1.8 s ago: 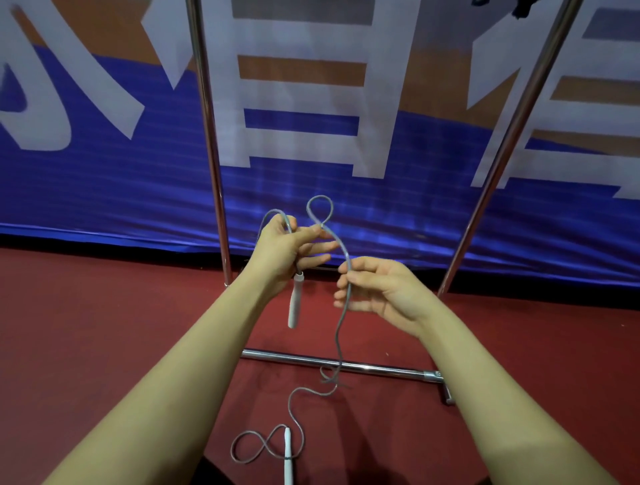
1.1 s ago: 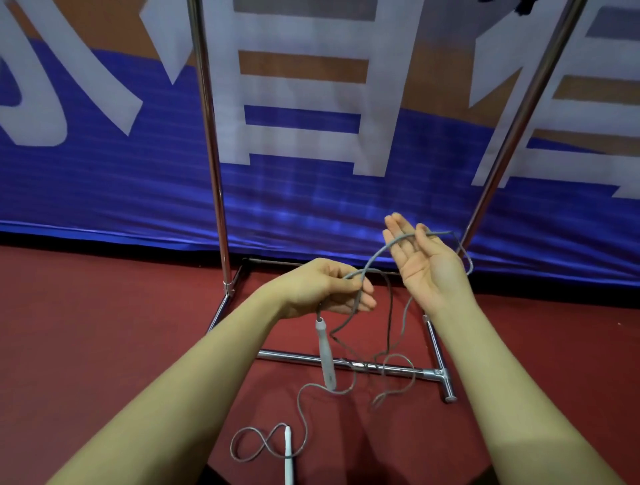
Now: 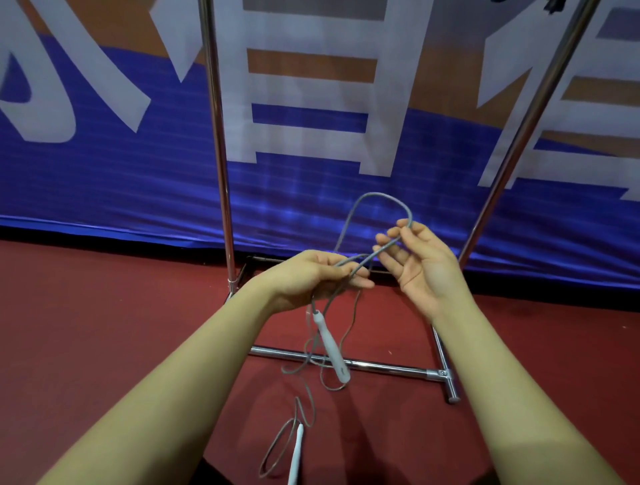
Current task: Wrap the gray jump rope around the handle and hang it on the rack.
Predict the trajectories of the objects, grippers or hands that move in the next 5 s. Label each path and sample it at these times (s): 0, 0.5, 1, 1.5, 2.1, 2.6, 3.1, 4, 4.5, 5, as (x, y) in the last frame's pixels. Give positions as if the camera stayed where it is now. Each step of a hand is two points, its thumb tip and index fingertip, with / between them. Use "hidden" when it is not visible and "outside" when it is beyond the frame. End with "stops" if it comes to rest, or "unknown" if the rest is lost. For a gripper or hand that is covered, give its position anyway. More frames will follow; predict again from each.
gray jump rope with white handles: (330, 345) (340, 313) (311, 322) (312, 337) (340, 339) (324, 342) (307, 346) (336, 347) stops
left hand: (354, 270)/(369, 273) (328, 225)/(334, 222) (315, 219)/(325, 215) (332, 248)/(342, 257) (358, 280)/(371, 273) (328, 228)/(334, 228) (308, 215)/(322, 234) (331, 231)/(334, 231) (325, 249)/(336, 248) (352, 268)/(361, 270)
right hand: (398, 229)/(399, 223) (380, 244)/(365, 250) (327, 270)/(311, 267) (401, 225)/(400, 228) (425, 214)/(433, 220) (368, 254)/(354, 254) (351, 257)/(343, 255) (360, 256)/(345, 257) (374, 245)/(367, 237) (407, 229)/(400, 223)

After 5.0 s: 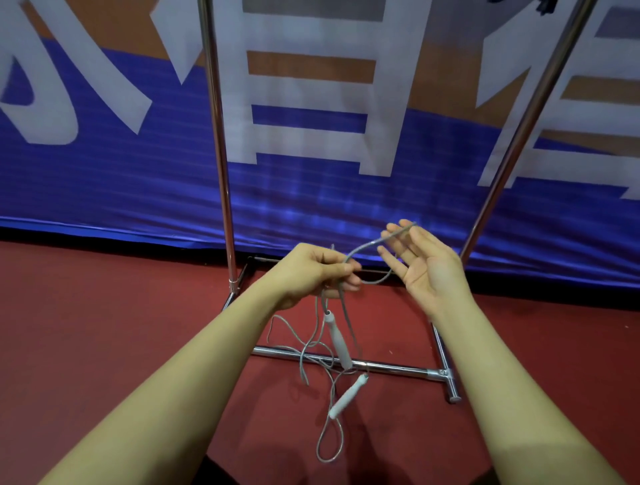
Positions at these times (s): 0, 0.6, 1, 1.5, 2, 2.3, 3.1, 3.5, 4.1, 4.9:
gray jump rope with white handles: (337, 342) (307, 329) (321, 329) (325, 329) (318, 331) (318, 327) (344, 315) (314, 315) (321, 297) (335, 265)
left hand: (351, 268)/(360, 270) (311, 214)/(320, 218) (341, 255)/(351, 266) (342, 252)/(352, 263) (354, 271)/(358, 286) (346, 251)/(351, 265) (355, 255)/(361, 267) (345, 236)/(347, 254) (363, 269)/(355, 274) (348, 252)/(334, 267)
right hand: (406, 229)/(399, 223) (339, 276)/(334, 273) (385, 235)/(380, 230) (388, 240)/(377, 248) (374, 234)/(354, 234) (366, 243)/(347, 268) (389, 228)/(390, 235) (378, 238)/(373, 254) (409, 214)/(398, 226) (379, 231)/(378, 252)

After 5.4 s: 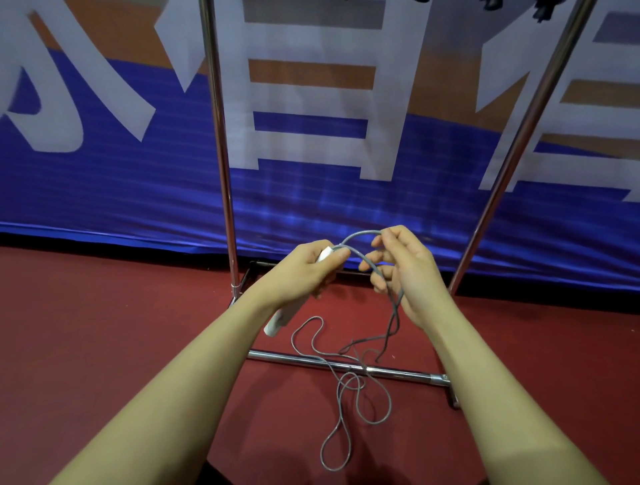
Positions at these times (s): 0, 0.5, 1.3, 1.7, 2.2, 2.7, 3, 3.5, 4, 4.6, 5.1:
gray jump rope with white handles: (315, 280) (338, 260) (337, 249) (312, 266) (321, 254) (323, 253) (324, 254) (336, 254) (343, 259) (354, 267) (359, 276)
left hand: (347, 249)/(337, 267) (358, 250)/(328, 269) (354, 218)/(314, 253) (306, 195)/(312, 215) (294, 190)/(296, 217) (262, 197)/(288, 229) (274, 205)/(286, 229) (291, 202)/(303, 235) (301, 210)/(312, 239) (348, 215)/(353, 233) (338, 245)/(313, 282)
right hand: (381, 231)/(377, 246) (377, 234)/(363, 235) (374, 239)/(355, 250) (349, 253)/(344, 267) (341, 259)/(344, 282) (354, 252)/(358, 266) (359, 250)/(360, 264) (374, 231)/(359, 271) (377, 232)/(380, 268) (400, 242)/(405, 279) (382, 241)/(403, 274)

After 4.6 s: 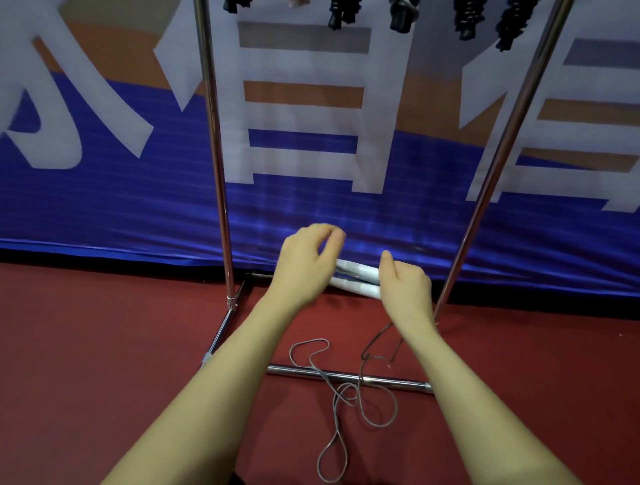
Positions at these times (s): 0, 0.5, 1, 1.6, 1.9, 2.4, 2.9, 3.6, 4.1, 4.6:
gray jump rope with white handles: (345, 277) (350, 285) (325, 273) (328, 280) (315, 258) (315, 280) (344, 294) (314, 250) (317, 287) (348, 290)
left hand: (339, 228)/(344, 245) (330, 256)/(306, 291) (302, 244)/(282, 267) (307, 253)/(282, 282) (282, 235)/(280, 264) (290, 253)/(277, 275) (323, 258)/(293, 292) (269, 244)/(271, 240) (291, 258)/(277, 289) (319, 254)/(293, 292)
right hand: (388, 252)/(394, 287) (372, 252)/(391, 282) (358, 282)/(354, 266) (366, 262)/(366, 272) (352, 279)/(349, 285) (349, 279)/(359, 288) (372, 249)/(377, 269) (343, 266)/(332, 292) (345, 260)/(357, 290) (383, 235)/(390, 265)

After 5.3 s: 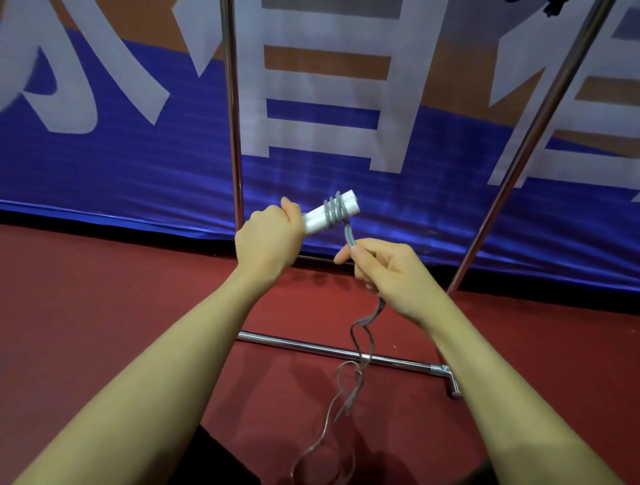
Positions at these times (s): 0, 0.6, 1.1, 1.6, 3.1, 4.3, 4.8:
gray jump rope with white handles: (325, 215) (348, 272) (365, 284) (345, 205) (366, 259) (345, 284) (361, 290)
left hand: (275, 206)/(278, 214) (326, 235)/(305, 261) (339, 235)/(314, 264) (300, 198)/(301, 221) (337, 214)/(308, 249) (330, 244)/(307, 267) (337, 239)/(308, 270)
right hand: (348, 246)/(336, 263) (364, 240)/(380, 264) (378, 232)/(391, 255) (364, 229)/(349, 244) (378, 228)/(378, 248) (344, 251)/(356, 269) (358, 248)/(368, 260)

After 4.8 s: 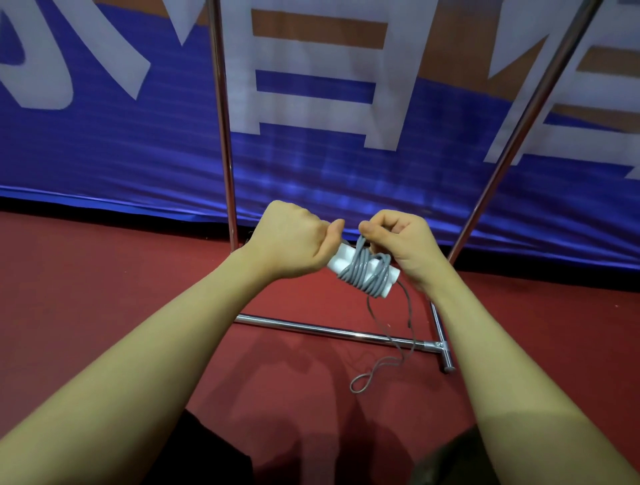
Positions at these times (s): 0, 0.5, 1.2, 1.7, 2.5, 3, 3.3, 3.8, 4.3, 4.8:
gray jump rope with white handles: (358, 268) (342, 188) (326, 235) (351, 271) (332, 181) (319, 199) (324, 232) (360, 270) (353, 204) (333, 208)
left hand: (333, 216)/(304, 248) (301, 200)/(298, 210) (295, 210)/(288, 220) (337, 223)/(306, 249) (298, 199)/(293, 204) (268, 196)/(271, 202) (296, 203)/(285, 220) (344, 223)/(311, 246) (322, 182)/(304, 208) (286, 195)/(285, 208)
right hand: (355, 226)/(366, 238) (350, 217)/(338, 234) (328, 244)/(331, 262) (351, 221)/(363, 234) (344, 223)/(330, 234) (322, 234)/(312, 254) (325, 241)/(325, 258) (360, 219)/(365, 233) (359, 214)/(359, 232) (318, 247)/(309, 270)

